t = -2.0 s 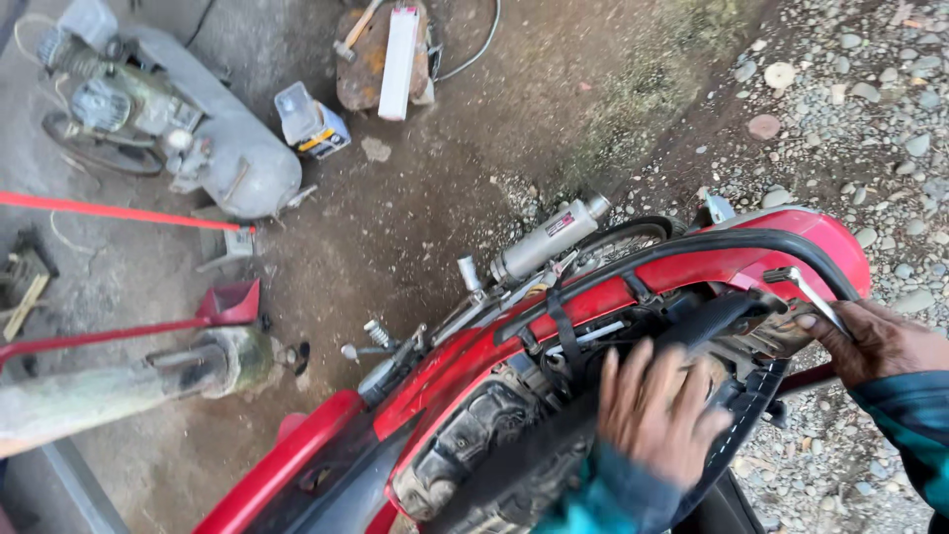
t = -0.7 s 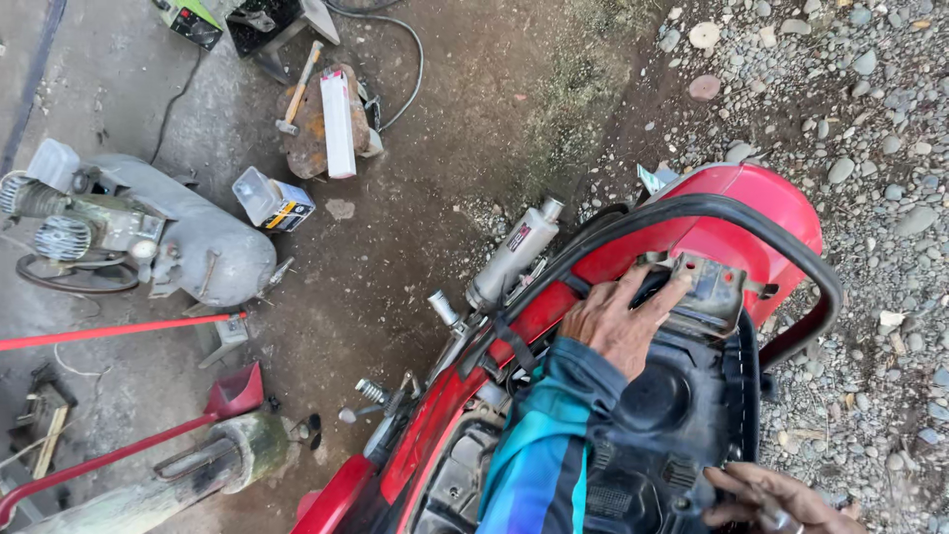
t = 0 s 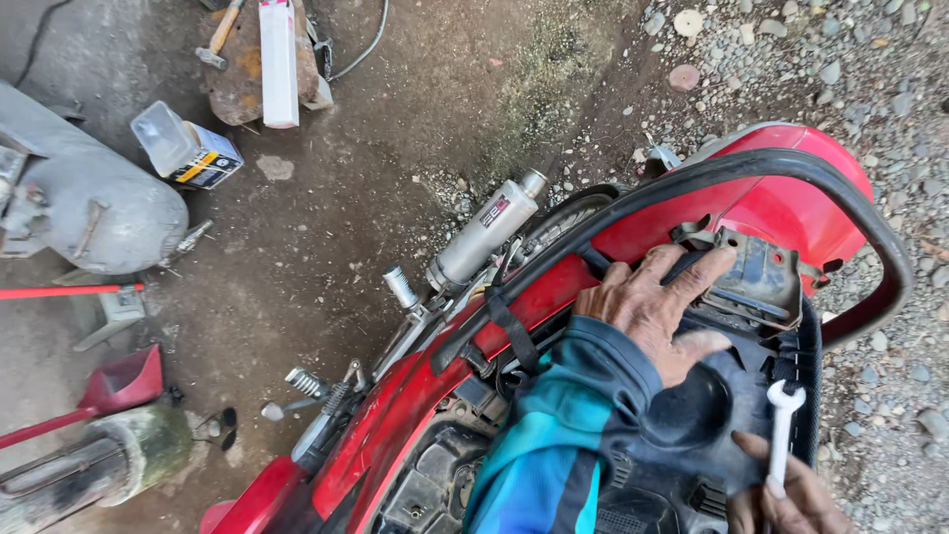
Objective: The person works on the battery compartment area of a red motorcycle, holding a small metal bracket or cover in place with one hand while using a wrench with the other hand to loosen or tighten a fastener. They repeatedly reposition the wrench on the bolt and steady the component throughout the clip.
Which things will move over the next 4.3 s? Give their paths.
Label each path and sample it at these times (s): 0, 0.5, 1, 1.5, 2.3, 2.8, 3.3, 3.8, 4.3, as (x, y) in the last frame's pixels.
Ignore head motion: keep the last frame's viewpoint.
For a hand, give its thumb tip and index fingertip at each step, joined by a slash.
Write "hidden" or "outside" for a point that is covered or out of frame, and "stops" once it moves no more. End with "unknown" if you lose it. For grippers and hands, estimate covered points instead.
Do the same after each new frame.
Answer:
black motorcycle seat with metal hinge bracket: (704, 430) (717, 434) (742, 417) (743, 404) (734, 404) (723, 414) stops
silver wrench: (780, 441) (770, 391) (782, 392) (787, 380) (779, 397) (776, 388) (764, 378) (760, 370) (776, 370)
left hand: (712, 337)/(733, 250) (707, 314)/(775, 252) (723, 319)/(781, 252) (712, 317)/(773, 253) (703, 320)/(767, 250) (714, 316)/(775, 253) (727, 325)/(771, 252) (727, 316)/(778, 243) (728, 316)/(781, 244)
right hand: (771, 482)/(738, 448) (772, 443)/(766, 424) (797, 441)/(765, 420) (792, 431)/(765, 416) (788, 443)/(777, 427) (775, 444)/(753, 419) (762, 437)/(732, 402) (761, 429)/(729, 401) (790, 421)/(756, 400)

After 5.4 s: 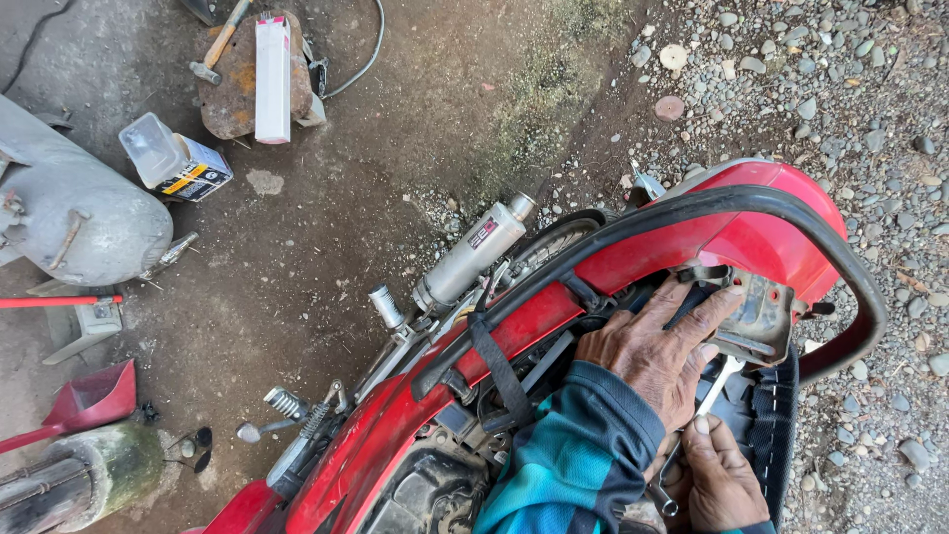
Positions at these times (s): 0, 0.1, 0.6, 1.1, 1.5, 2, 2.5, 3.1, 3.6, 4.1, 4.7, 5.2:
black motorcycle seat with metal hinge bracket: (741, 423) (739, 421) (734, 419) (730, 436) (685, 441) (691, 449) (692, 447) (690, 449) (689, 445) (693, 444) (707, 450) (691, 448)
silver wrench: (713, 393) (714, 392) (711, 399) (699, 385) (719, 405) (727, 408) (736, 417) (740, 416) (741, 415) (729, 420) (682, 411) (739, 418)
right hand: (701, 426)/(681, 424) (696, 434)/(673, 433) (677, 445)/(665, 426) (656, 418)/(643, 402) (700, 451)/(670, 461) (735, 458)/(714, 480) (756, 470)/(737, 473) (775, 468)/(752, 474) (761, 462)/(739, 480) (751, 471)/(737, 466) (661, 451)/(637, 445) (754, 472)/(733, 495)

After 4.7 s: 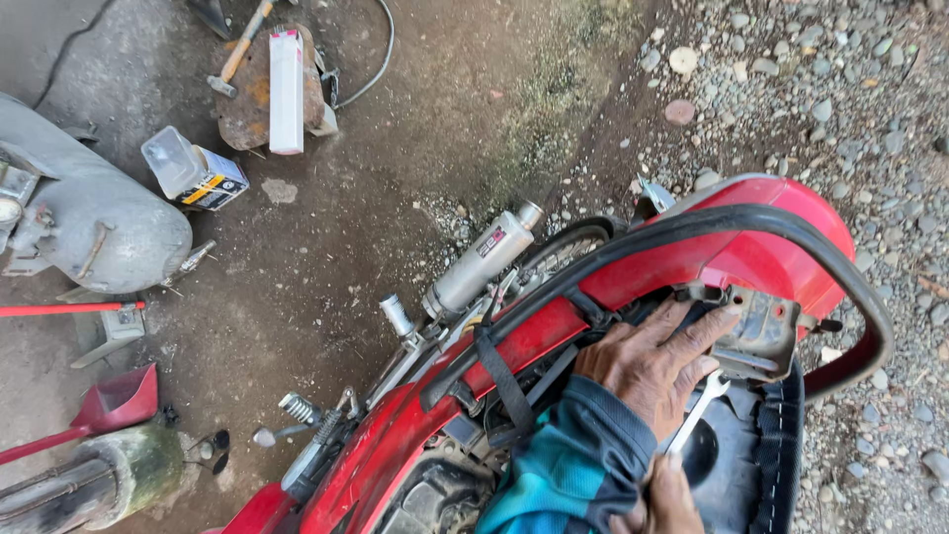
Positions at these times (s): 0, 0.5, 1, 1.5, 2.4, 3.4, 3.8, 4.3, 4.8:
black motorcycle seat with metal hinge bracket: (712, 460) (696, 457) (693, 458) (691, 456) (691, 463) (713, 461) (689, 465) (691, 466) (715, 463)
silver wrench: (692, 418) (752, 425) (750, 421) (732, 424) (746, 423) (688, 402) (730, 428) (741, 420) (692, 406)
right hand: (672, 459)/(647, 452) (767, 481)/(746, 504) (771, 460)/(748, 490) (740, 464)/(720, 497) (744, 469)/(724, 481) (659, 429)/(629, 453) (729, 473)/(722, 513) (759, 467)/(757, 508) (651, 447)/(639, 483)

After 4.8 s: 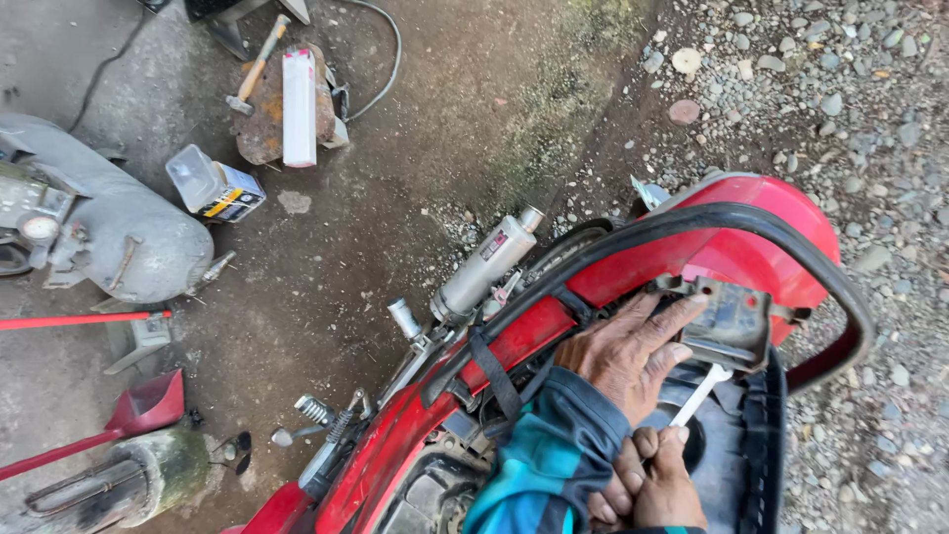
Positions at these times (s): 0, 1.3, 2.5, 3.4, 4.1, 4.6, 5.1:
black motorcycle seat with metal hinge bracket: (701, 449) (707, 452) (680, 453) (680, 447) (697, 449) (676, 451) (677, 451)
silver wrench: (694, 400) (694, 402) (782, 446) (734, 425) (666, 411) (731, 423) (727, 419)
right hand: (655, 442)/(642, 478) (686, 435)/(666, 481) (793, 480)/(785, 512) (747, 465)/(739, 502) (661, 447)/(642, 487) (744, 472)/(736, 496) (727, 456)/(713, 480)

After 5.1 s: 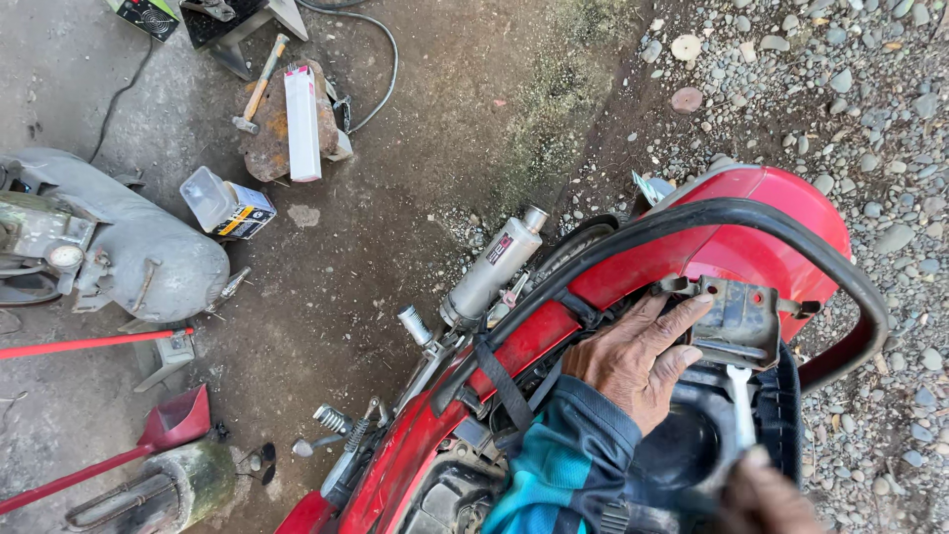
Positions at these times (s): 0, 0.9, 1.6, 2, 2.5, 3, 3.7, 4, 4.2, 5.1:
black motorcycle seat with metal hinge bracket: (685, 449) (690, 450) (690, 451) (688, 443) (687, 455) (689, 452) (712, 456) (724, 454) (703, 455) (693, 458)
silver wrench: (743, 412) (763, 418) (753, 415) (715, 411) (745, 424) (751, 412) (696, 397) (709, 404) (684, 409) (758, 415)
right hand: (745, 451)/(731, 476) (790, 467)/(790, 516) (786, 462)/(769, 470) (705, 433)/(691, 484) (745, 479)/(741, 505) (777, 459)/(781, 503) (678, 431)/(647, 469) (688, 440)/(671, 475) (676, 454)/(657, 499) (776, 463)/(780, 509)

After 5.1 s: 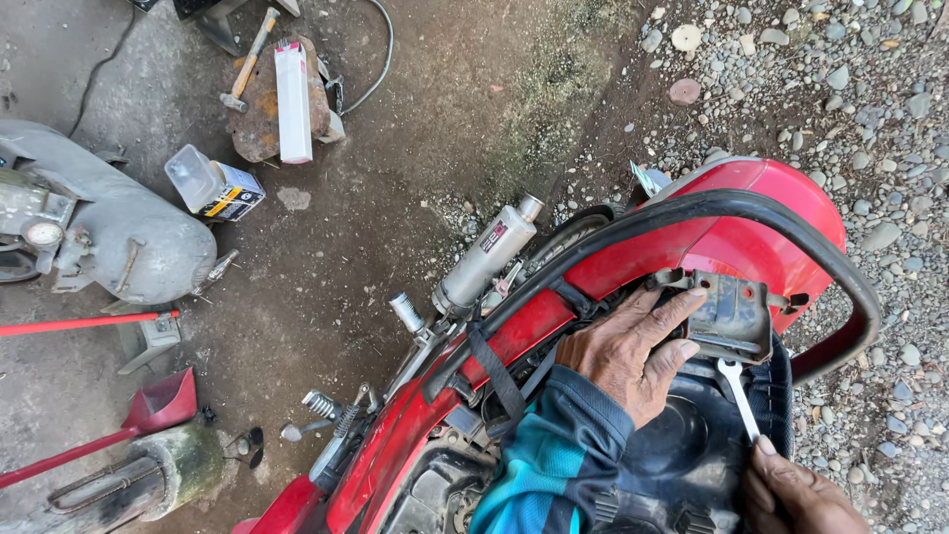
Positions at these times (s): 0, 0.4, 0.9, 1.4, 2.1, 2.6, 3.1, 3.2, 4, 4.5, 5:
black motorcycle seat with metal hinge bracket: (682, 445) (682, 443) (704, 440) (680, 449) (681, 446) (683, 444) (677, 446) (681, 449) (683, 448) (707, 446) (685, 450)
silver wrench: (743, 405) (746, 404) (694, 387) (733, 406) (737, 404) (726, 403) (708, 420) (736, 419) (753, 405) (705, 391) (745, 407)
right hand: (759, 451)/(760, 495) (765, 446)/(765, 490) (668, 412)/(640, 450) (733, 455)/(733, 498) (750, 444)/(750, 497) (725, 437)/(720, 479) (699, 461)/(682, 484) (729, 472)/(714, 486) (769, 448)/(767, 494) (690, 415)/(662, 458) (751, 457)/(757, 499)

